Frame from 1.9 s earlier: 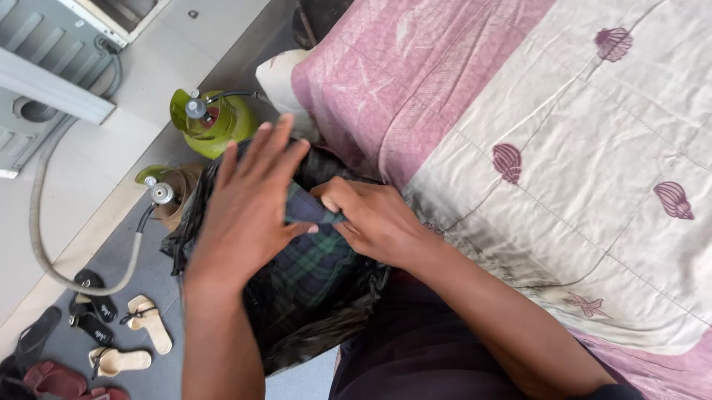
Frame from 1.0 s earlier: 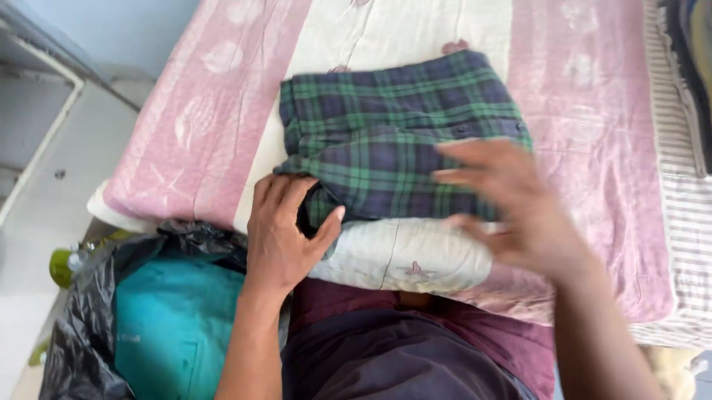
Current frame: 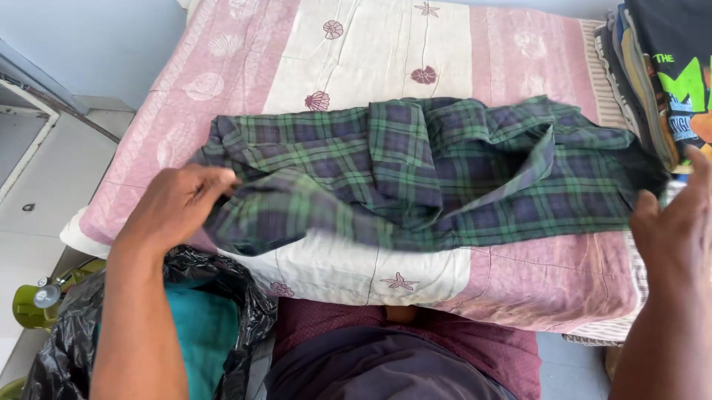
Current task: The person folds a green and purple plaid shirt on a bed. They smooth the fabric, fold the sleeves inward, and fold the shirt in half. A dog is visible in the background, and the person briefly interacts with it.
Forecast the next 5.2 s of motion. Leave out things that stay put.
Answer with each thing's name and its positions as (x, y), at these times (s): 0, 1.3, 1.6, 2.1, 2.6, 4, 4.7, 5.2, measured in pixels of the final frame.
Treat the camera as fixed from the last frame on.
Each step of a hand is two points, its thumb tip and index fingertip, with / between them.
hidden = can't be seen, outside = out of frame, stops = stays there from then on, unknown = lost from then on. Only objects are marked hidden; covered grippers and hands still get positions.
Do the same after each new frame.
green and purple plaid shirt: (423, 172) (417, 136) (409, 118) (422, 125) (414, 141) (409, 164) (397, 167) (413, 179)
left hand: (239, 191)/(239, 179) (276, 112)/(253, 75) (204, 69)/(183, 44) (201, 127)/(182, 88) (183, 153)/(169, 113) (223, 167)/(207, 157) (188, 139)/(161, 116) (280, 77)/(256, 47)
right hand: (630, 184)/(670, 141) (493, 172)/(473, 130) (549, 200)/(547, 175) (649, 235)/(647, 220) (644, 259)/(632, 223) (534, 229)/(539, 218) (632, 236)/(639, 201) (585, 145)/(585, 133)

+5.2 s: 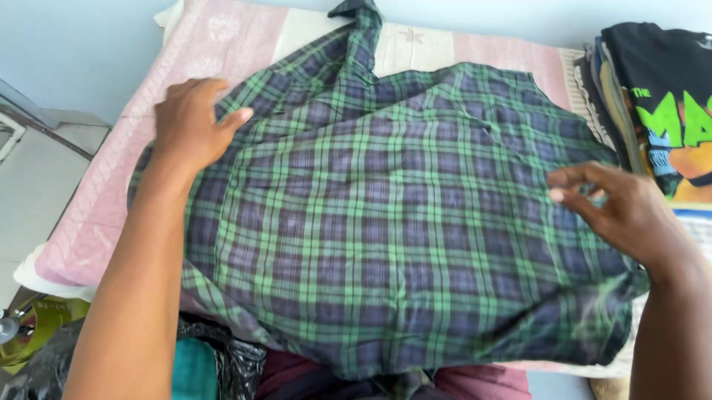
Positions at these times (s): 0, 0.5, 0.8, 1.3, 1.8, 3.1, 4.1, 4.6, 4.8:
green and purple plaid shirt: (389, 217) (367, 179) (366, 168) (335, 141) (349, 154) (341, 154) (347, 161) (337, 146) (332, 139)
left hand: (249, 114)/(224, 83) (310, 34)/(294, 35) (265, 7)/(260, 23) outside (305, 9)/outside (290, 29)/(282, 17) (312, 32)/(299, 33) (300, 23)/(298, 21) outside
right hand: (559, 191)/(559, 178) (476, 72)/(482, 56) (479, 59)/(489, 39) outside outside outside (363, 12)/(369, 7) outside outside

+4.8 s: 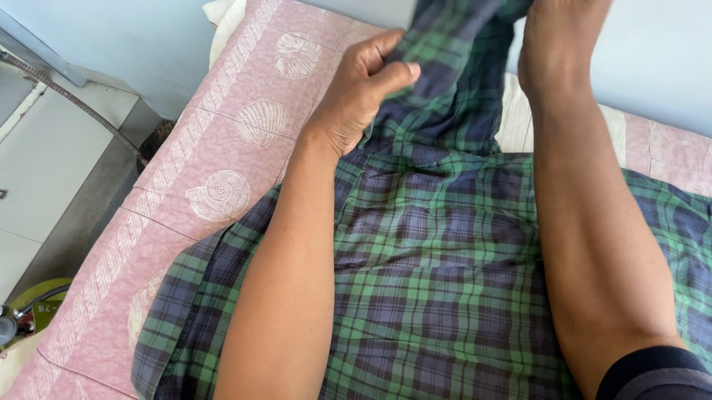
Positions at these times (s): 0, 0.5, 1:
left hand: (418, 77)/(432, 58) (420, 102)/(390, 107) (380, 39)/(382, 26)
right hand: outside (435, 55)/(447, 33) (468, 39)/(466, 37)

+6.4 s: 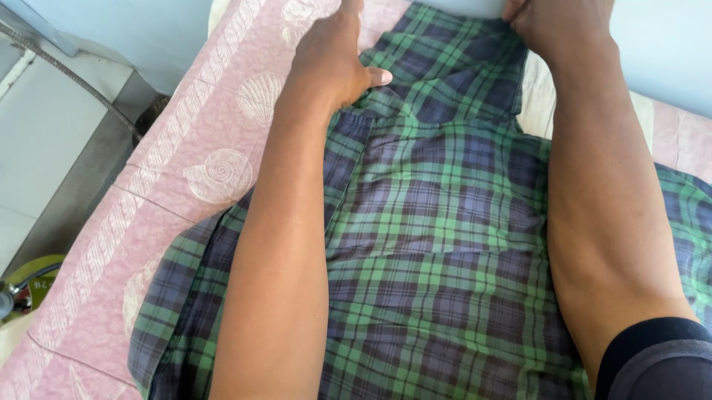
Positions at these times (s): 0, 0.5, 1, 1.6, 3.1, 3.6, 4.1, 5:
green and purple plaid shirt: (428, 267) (421, 268) (423, 272) (502, 331) (433, 260) (437, 256) (437, 270) (436, 268)
left hand: (373, 69)/outside (391, 77)/outside (362, 107)/(340, 41) (364, 124)/(338, 52) outside unknown
right hand: (513, 22)/(503, 25) (431, 20)/(428, 25) unknown

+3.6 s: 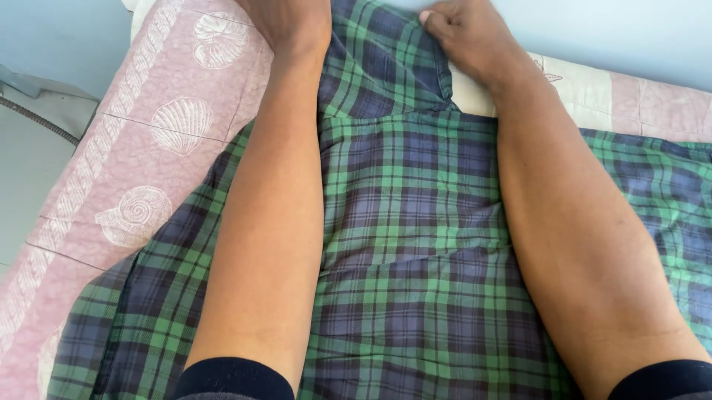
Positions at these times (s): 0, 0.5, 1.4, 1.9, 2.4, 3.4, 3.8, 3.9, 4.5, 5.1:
green and purple plaid shirt: (400, 261) (400, 277) (396, 275) (398, 286) (430, 319) outside outside outside outside outside
right hand: (430, 15)/(445, 39) (439, 23)/(459, 43) (451, 30)/(446, 33) (449, 11)/(442, 7) (683, 190)/outside outside outside outside outside outside

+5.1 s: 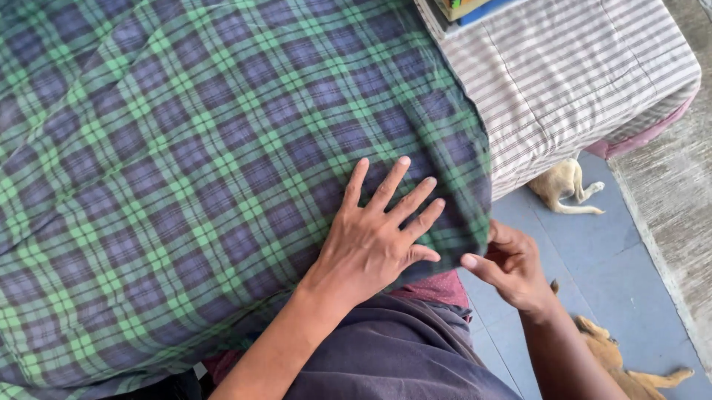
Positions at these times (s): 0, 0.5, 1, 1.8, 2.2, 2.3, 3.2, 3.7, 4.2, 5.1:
green and purple plaid shirt: (222, 167) (246, 154) (200, 135) (160, 115) (176, 95) (177, 92) (189, 100) (187, 77) (206, 49) (186, 96)
left hand: (435, 257)/(438, 204) (451, 247)/(467, 198) (353, 72)/(337, 30) outside outside outside outside outside outside (355, 23)/(366, 7)
right hand: (467, 260)/(465, 249) (467, 241)/(471, 217) (448, 142)/(456, 115) outside outside outside outside outside outside outside/(407, 2)

